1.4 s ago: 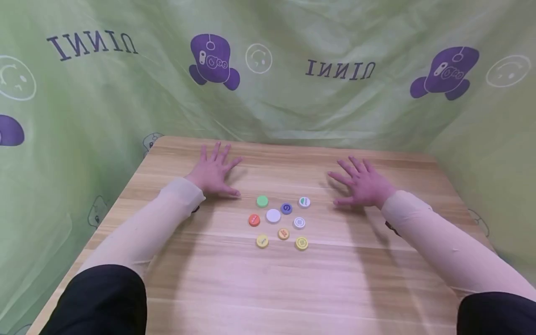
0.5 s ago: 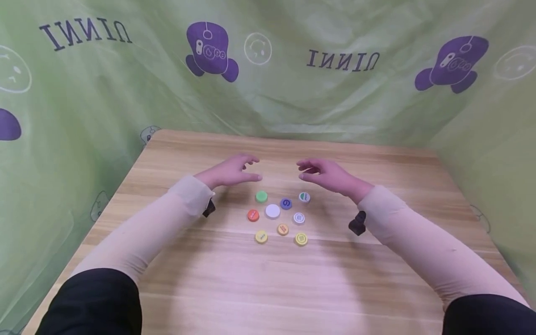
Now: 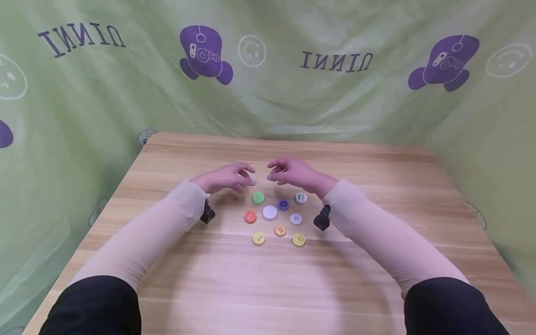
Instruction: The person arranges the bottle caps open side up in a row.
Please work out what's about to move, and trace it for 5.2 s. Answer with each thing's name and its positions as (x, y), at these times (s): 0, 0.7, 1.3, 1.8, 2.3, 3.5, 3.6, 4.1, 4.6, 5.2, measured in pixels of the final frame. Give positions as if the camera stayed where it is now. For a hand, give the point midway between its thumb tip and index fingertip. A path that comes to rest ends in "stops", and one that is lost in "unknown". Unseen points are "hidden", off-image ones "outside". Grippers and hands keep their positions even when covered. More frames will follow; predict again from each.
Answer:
green bottle cap: (258, 197) (258, 197) (260, 200) (257, 195) (255, 170) (253, 165) (252, 168) (250, 172) stops
left hand: (254, 178) (253, 195) (255, 202) (254, 194) (254, 171) (247, 162) (246, 163) (246, 169) (246, 170) (254, 180)
right hand: (268, 173) (260, 193) (263, 203) (260, 198) (259, 174) (258, 164) (257, 166) (254, 172) (254, 172) (261, 177)

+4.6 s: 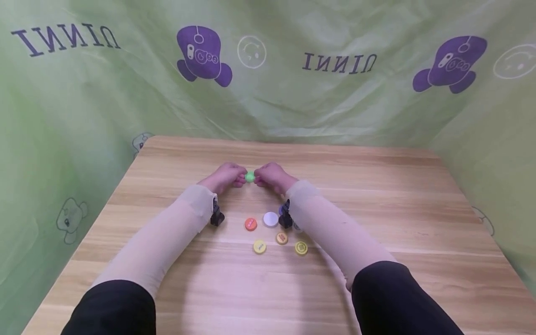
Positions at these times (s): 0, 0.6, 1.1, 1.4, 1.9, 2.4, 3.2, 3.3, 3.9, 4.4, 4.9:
large plain white bottle cap: (271, 219) (271, 219) (271, 219) (271, 219) (271, 220) (271, 219) (267, 193) (266, 189) (264, 175) (265, 172) (267, 178)
left hand: (246, 174) (254, 184) (265, 200) (266, 207) (268, 217) (269, 217) (265, 194) (264, 192) (257, 171) (257, 163) (260, 166)
right hand: (254, 176) (262, 182) (268, 198) (271, 210) (277, 222) (276, 225) (272, 198) (272, 196) (269, 174) (271, 174) (271, 180)

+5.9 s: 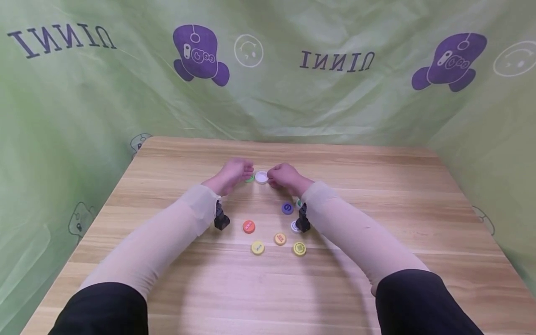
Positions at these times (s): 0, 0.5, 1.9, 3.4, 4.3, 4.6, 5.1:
red-orange bottle cap: (249, 226) (249, 226) (249, 226) (249, 197) (261, 180) (267, 174) (273, 167)
left hand: (250, 164) (247, 168) (242, 227) (246, 198) (257, 176) (262, 171) (273, 167)
right hand: (267, 176) (268, 177) (253, 229) (253, 201) (264, 178) (270, 172) (278, 164)

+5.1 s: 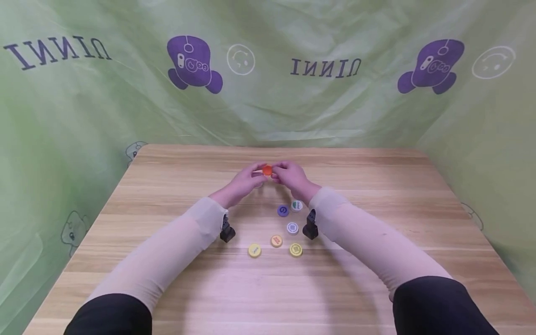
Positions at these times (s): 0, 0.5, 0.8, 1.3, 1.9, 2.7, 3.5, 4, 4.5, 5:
red-orange bottle cap: (267, 170) (273, 174) (276, 179) (275, 180) (270, 180) stops
white bottle cap with green logo: (296, 206) (296, 206) (296, 206) (296, 206) (296, 206) (296, 206) (296, 206) (296, 204) (292, 198) (288, 184)
left hand: (267, 171) (274, 173) (276, 176) (272, 176) (263, 171) (269, 187) (282, 191) (293, 199) (290, 195) (285, 185)
right hand: (272, 168) (276, 173) (279, 178) (279, 179) (275, 177) (277, 182) (300, 194) (301, 209) (295, 203) (293, 188)

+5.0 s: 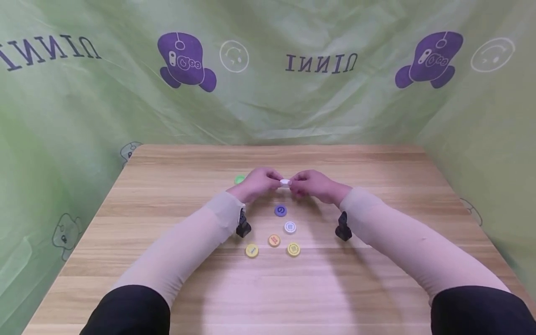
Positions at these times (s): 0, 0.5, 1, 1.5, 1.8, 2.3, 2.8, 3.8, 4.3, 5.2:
white bottle cap with green logo: (285, 183) (282, 170) (280, 173) (280, 179) (280, 181) (279, 180) stops
left hand: (282, 184) (278, 166) (276, 165) (279, 174) (280, 174) (273, 172) (273, 174) (275, 209) (278, 209) (280, 206)
right hand: (289, 187) (287, 169) (285, 172) (286, 178) (284, 179) (283, 179) (281, 178) (288, 205) (285, 209) (285, 203)

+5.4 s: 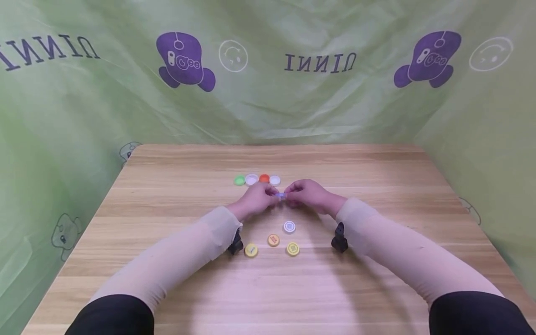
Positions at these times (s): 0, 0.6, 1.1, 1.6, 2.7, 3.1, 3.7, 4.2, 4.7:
blue bottle cap: (281, 196) (283, 179) (285, 175) (287, 176) (288, 180) stops
left hand: (280, 199) (280, 179) (281, 171) (284, 171) (286, 175) (282, 199) (279, 194) (279, 195) (277, 205)
right hand: (285, 198) (287, 180) (290, 173) (292, 175) (293, 178) (291, 178) (290, 176) (291, 176) (290, 186)

